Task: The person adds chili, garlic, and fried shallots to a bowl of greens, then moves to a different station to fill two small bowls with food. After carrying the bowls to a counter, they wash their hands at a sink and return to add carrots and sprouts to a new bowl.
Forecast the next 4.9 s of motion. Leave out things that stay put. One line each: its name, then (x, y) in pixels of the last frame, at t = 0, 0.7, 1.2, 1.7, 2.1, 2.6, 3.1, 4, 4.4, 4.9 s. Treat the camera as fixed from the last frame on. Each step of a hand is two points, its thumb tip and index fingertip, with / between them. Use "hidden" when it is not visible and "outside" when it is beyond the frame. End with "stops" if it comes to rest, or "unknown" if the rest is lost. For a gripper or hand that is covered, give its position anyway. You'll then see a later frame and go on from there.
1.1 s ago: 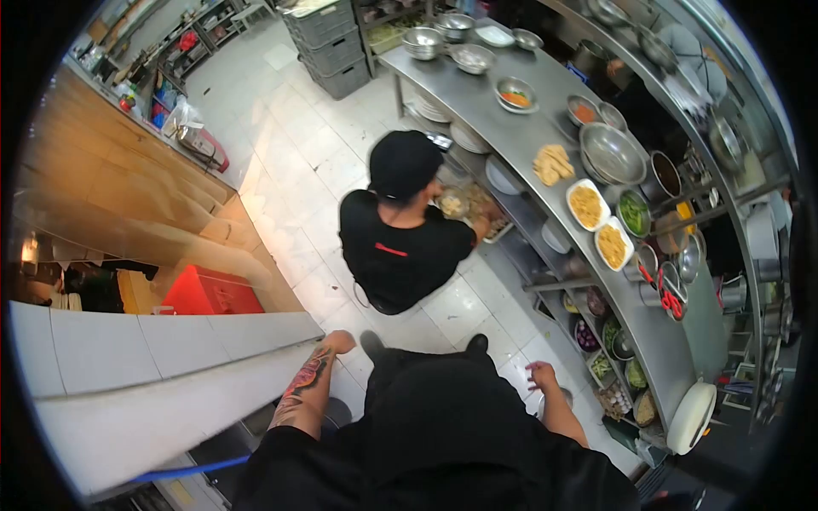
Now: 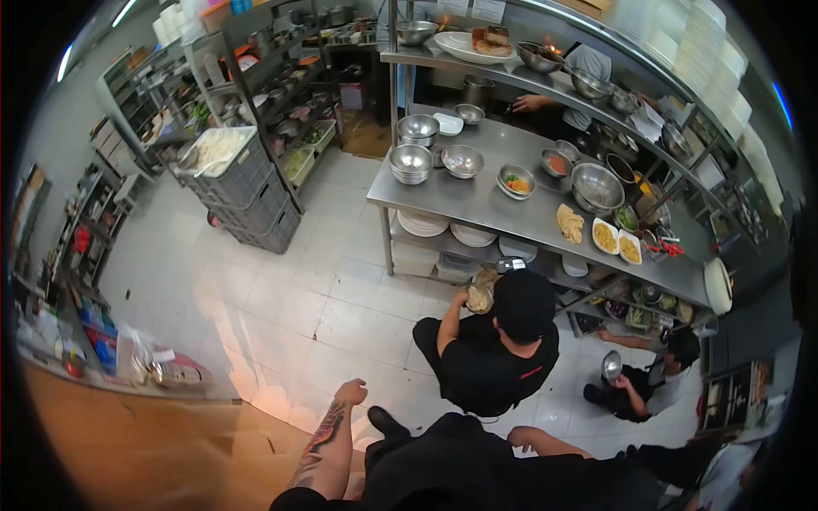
small steel mixing bowl: (410, 161) (410, 161) (413, 160) (400, 145) (389, 152) (341, 83) (317, 71) (326, 65) stops
handful of shredded carrots: hidden hidden hidden hidden hidden hidden hidden (305, 54) (328, 54) (329, 64)
left hand: (361, 390)/(361, 385) (303, 335)/(308, 332) (265, 285)/(268, 288) (298, 148)/(301, 149) (299, 77)/(300, 78) (294, 76)/(294, 76) (314, 58)/(314, 58) (306, 52)/(303, 54) (320, 52)/(319, 53) (301, 60)/(297, 61)
right hand: (510, 438)/(508, 440) (417, 183)/(420, 184) (435, 157)/(440, 154) (421, 156)/(419, 154) (386, 156)/(397, 161) (348, 82)/(352, 82) (324, 66)/(324, 67) (333, 59)/(330, 61) stops

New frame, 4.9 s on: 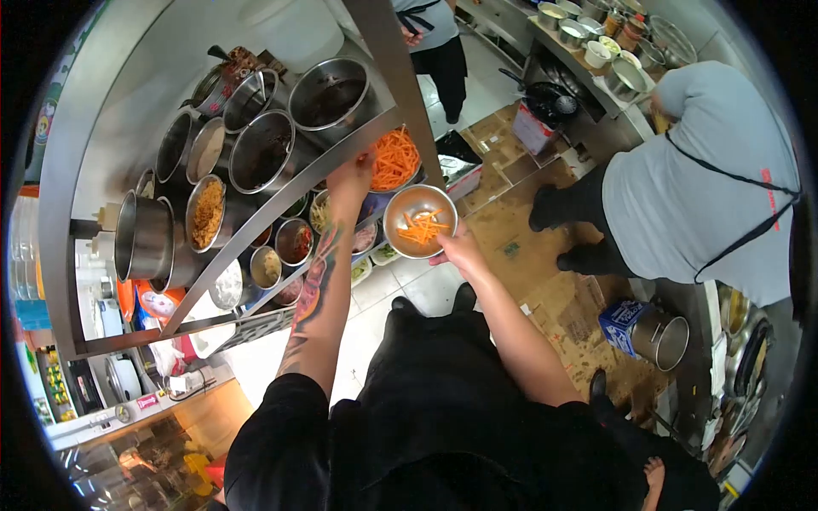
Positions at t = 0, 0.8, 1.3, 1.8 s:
small steel mixing bowl: (419, 221) (397, 230) (396, 236) (388, 234)
handful of shredded carrots: (421, 229) (401, 235) (399, 242) (392, 239)
left hand: (365, 151)/(357, 143) (328, 186)/(326, 180) (321, 167)/(317, 162) (305, 173)/(302, 169)
right hand: (437, 234)/(437, 214) (417, 240)/(417, 219) (414, 244)/(417, 228) (408, 241)/(410, 225)

